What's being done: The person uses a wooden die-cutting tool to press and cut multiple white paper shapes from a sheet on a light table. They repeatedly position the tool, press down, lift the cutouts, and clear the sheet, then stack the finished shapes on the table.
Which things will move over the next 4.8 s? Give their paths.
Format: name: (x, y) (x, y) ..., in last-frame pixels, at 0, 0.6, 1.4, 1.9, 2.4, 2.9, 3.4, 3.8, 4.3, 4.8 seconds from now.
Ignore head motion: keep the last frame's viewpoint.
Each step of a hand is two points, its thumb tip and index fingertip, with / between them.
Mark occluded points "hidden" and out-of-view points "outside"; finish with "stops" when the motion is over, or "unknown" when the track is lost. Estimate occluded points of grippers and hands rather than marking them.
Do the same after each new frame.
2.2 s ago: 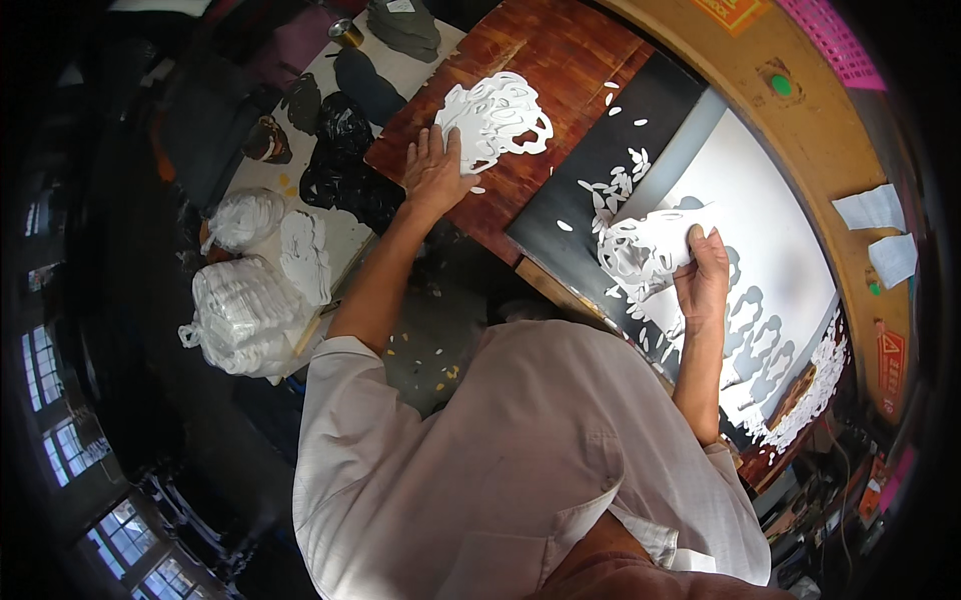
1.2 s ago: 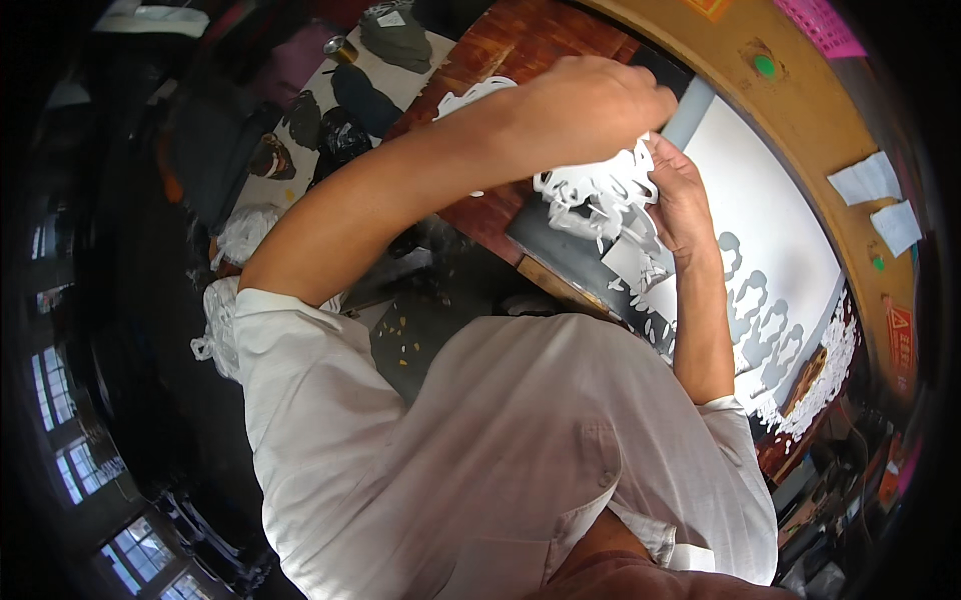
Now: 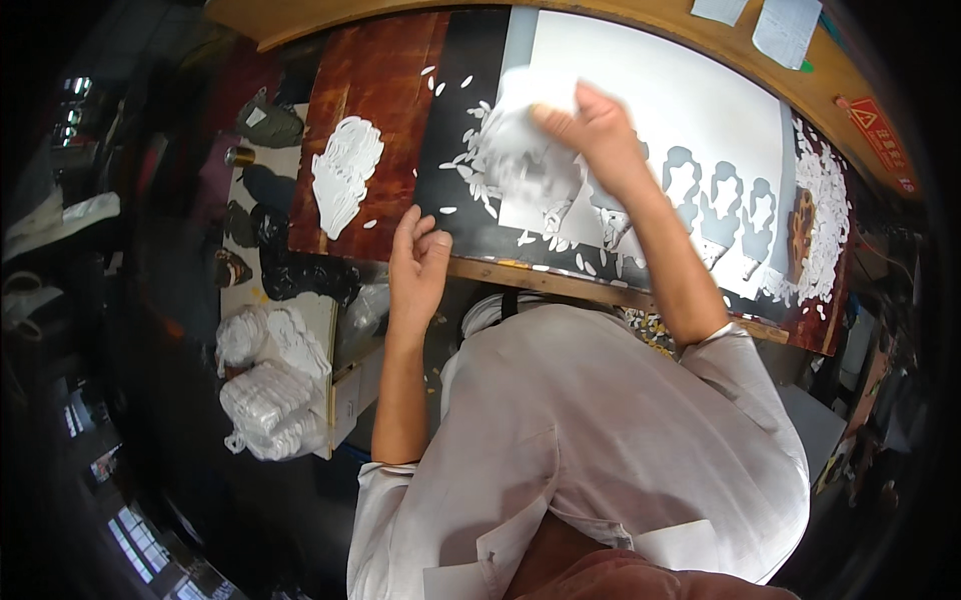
thin bunch of white cutouts: (526, 150) (565, 153) (534, 155) stops
left hand: (446, 240)/(420, 210) (336, 211)/(322, 209) (354, 182)/(363, 181) (355, 190)/(376, 177) (355, 185)/(374, 180) (359, 188)/(379, 179) (358, 189)/(378, 177) (355, 186)/(375, 173) (354, 190)/(381, 173) (343, 193)/(376, 178)
right hand: (522, 116)/(518, 103) (536, 197)/(529, 162) (388, 165)/(393, 175) (366, 179)/(366, 184) (364, 190)/(367, 182) (370, 198)/(373, 189) (365, 199)/(362, 187) (358, 201)/(354, 183) stops

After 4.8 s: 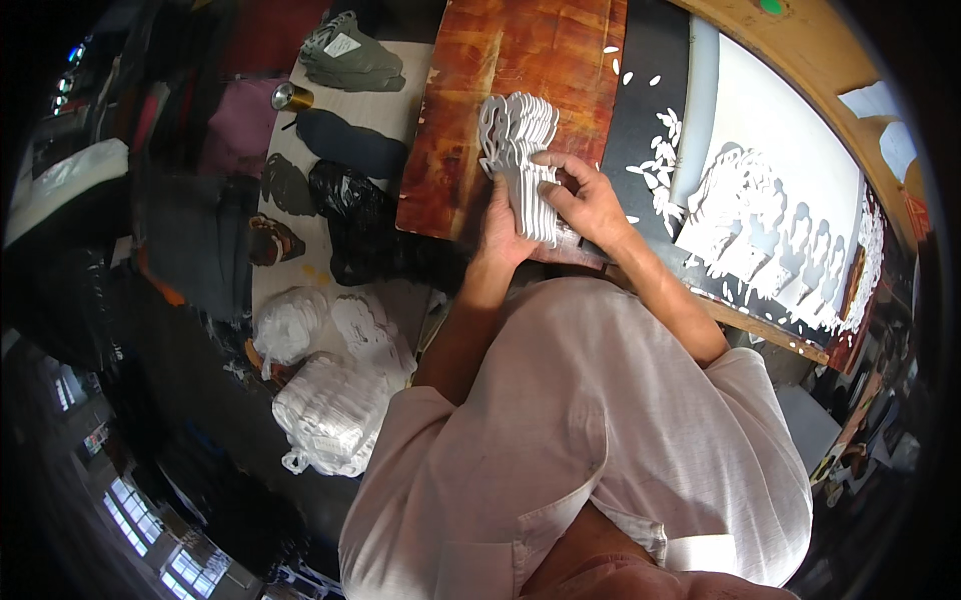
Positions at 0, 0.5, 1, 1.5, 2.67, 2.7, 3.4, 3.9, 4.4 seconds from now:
thick stack of white cutouts: (522, 162) (482, 154) (480, 164) stops
thin bunch of white cutouts: (728, 201) (728, 201) (741, 193) (764, 192) (635, 170) (638, 172) (639, 173) (638, 213) (528, 171)
left hand: (495, 168)/(534, 157) (461, 158)/(457, 152) (677, 183)/(657, 169) (709, 201)/(684, 193) (579, 168)/(617, 187) (580, 167)/(615, 185) (587, 163)/(599, 153) (593, 199)/(620, 201) (490, 142)/(462, 91)
right hand: (544, 186)/(536, 160) (600, 203)/(591, 192) (722, 221)/(712, 221) (726, 213)/(707, 208) (646, 193)/(621, 204) (647, 192)/(624, 203) (710, 207)/(703, 221) (635, 246)/(636, 260) (622, 258)/(615, 262)

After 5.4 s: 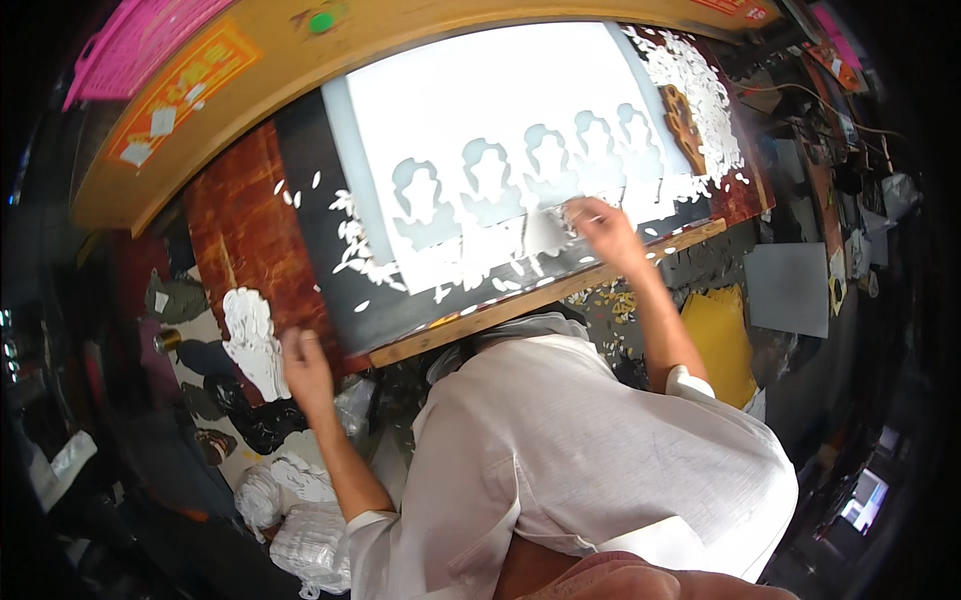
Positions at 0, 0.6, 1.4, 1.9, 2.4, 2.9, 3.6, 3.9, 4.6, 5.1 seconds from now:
large white sheet: (503, 127) (534, 167) (514, 161) (504, 155) stops
wooden cutting die: (682, 127) (682, 127) (670, 109) (461, 151) (401, 157) (388, 158) (398, 160) stops
red-brown sliding board with black mat: (308, 240) (308, 240) (308, 240) (308, 240) (308, 240) (308, 240) (308, 240) (308, 240) (308, 240) (300, 261)
left hand: (305, 335)/(288, 334) (421, 342)/(415, 351) (481, 186)/(454, 159) (426, 249)/(416, 234) (433, 254)/(422, 236) (429, 259)/(420, 240) (420, 260)/(416, 243) (421, 262)/(416, 242) (403, 275)/(399, 256) (403, 317)/(399, 322)
right hand: (571, 220)/(567, 212) (684, 228)/(685, 237) (661, 126)/(665, 100) (461, 165)/(464, 130) (409, 187)/(417, 150) (411, 188)/(415, 149) (418, 210)/(407, 177) (426, 200)/(413, 166) (477, 137)/(479, 122) (419, 120)/(421, 127)

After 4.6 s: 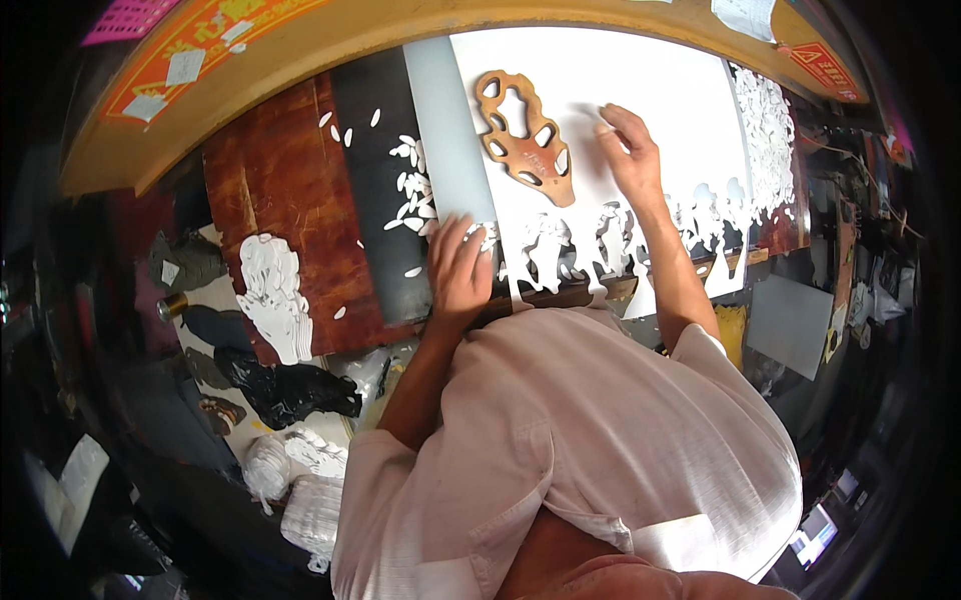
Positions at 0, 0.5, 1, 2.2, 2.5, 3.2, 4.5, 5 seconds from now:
wooden cutting die: (524, 139) (524, 139) (524, 139) hidden hidden hidden (564, 121) (581, 136)
red-brown sliding board with black mat: (357, 202) (360, 220) (363, 222) (344, 190) (363, 167) (362, 200) (372, 214) (372, 214)
gray cutting pad: (447, 135) (448, 144) (452, 148) (449, 130) hidden hidden (459, 151) (459, 151)
left hand: (483, 260)/(484, 240) (468, 299)/(462, 303) (469, 299)/(465, 306) (453, 210)/(443, 218) (459, 159)/(447, 170) (449, 188)/(440, 197) (581, 212)/(556, 179) (538, 212)/(538, 202)
right hand: (595, 138)/(596, 120) (555, 108)/(546, 111) (570, 79)/(562, 92) (578, 145)/(569, 131) (552, 89)/(539, 106) (612, 175)/(618, 178) (582, 125)/(563, 95) (577, 178)/(577, 145)

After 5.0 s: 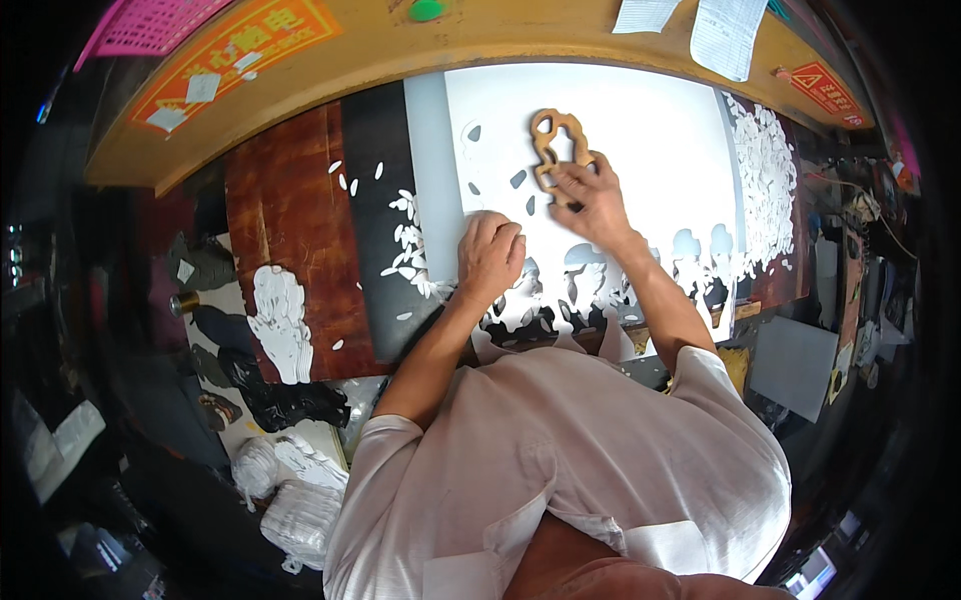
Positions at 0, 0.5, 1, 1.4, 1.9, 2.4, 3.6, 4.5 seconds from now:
wooden cutting die: (562, 162) (577, 178) (577, 178) (577, 178) (577, 178) (570, 107) (624, 112) hidden
red-brown sliding board with black mat: (357, 232) (362, 252) (337, 216) (348, 219) (362, 197) (365, 168) (347, 185) (329, 158)
gray cutting pad: (431, 172) (439, 204) (441, 183) (442, 165) (444, 142) (444, 116) (431, 129) hidden
left hand: (518, 238)/(517, 228) (511, 229)/(513, 219) (526, 209)/(517, 198) (530, 211)/(521, 199) (554, 230)/(546, 215) (563, 163)/(559, 162) (535, 149)/(534, 145) (587, 160)/(580, 159)
right hand: (558, 204)/(557, 170) (635, 222)/(639, 199) (704, 155)/(707, 141) (616, 209)/(615, 204) (641, 214)/(639, 211) (569, 148)/(569, 113) (677, 141)/(672, 131) (649, 164)/(648, 162)

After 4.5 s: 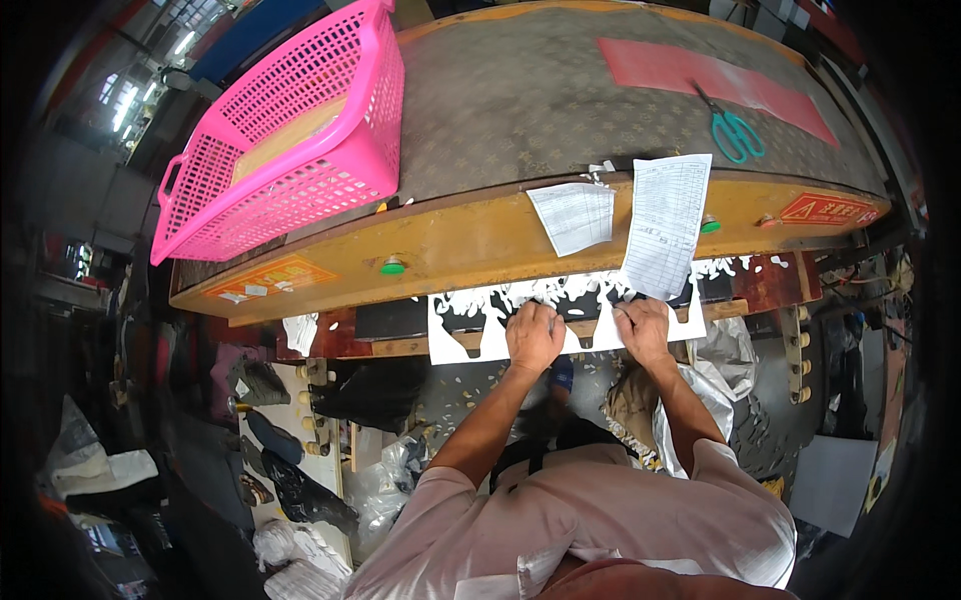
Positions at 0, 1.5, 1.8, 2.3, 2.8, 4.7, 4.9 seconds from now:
wooden cutting die: hidden (661, 285) (643, 303) (646, 315) hidden (695, 262) (685, 275)
red-brown sliding board with black mat: (357, 322) (375, 372) (375, 372) (376, 393) (367, 468) (381, 372) (381, 372)
gray cutting pad: hidden (425, 333) (425, 333) (429, 361) hidden (432, 334) (432, 334)
left hand: (560, 318)/(553, 319) (576, 377)/(571, 381) (575, 378)/(569, 382) (572, 374)/(566, 378) (622, 446)/(619, 444) (616, 370)/(613, 365) (614, 375)/(614, 365)
right hand: (620, 313)/(622, 310) (656, 320)/(659, 284) (637, 340)/(639, 311) (708, 339)/(707, 329) (727, 398)/(764, 361) (692, 297)/(697, 266) (676, 310)/(682, 282)

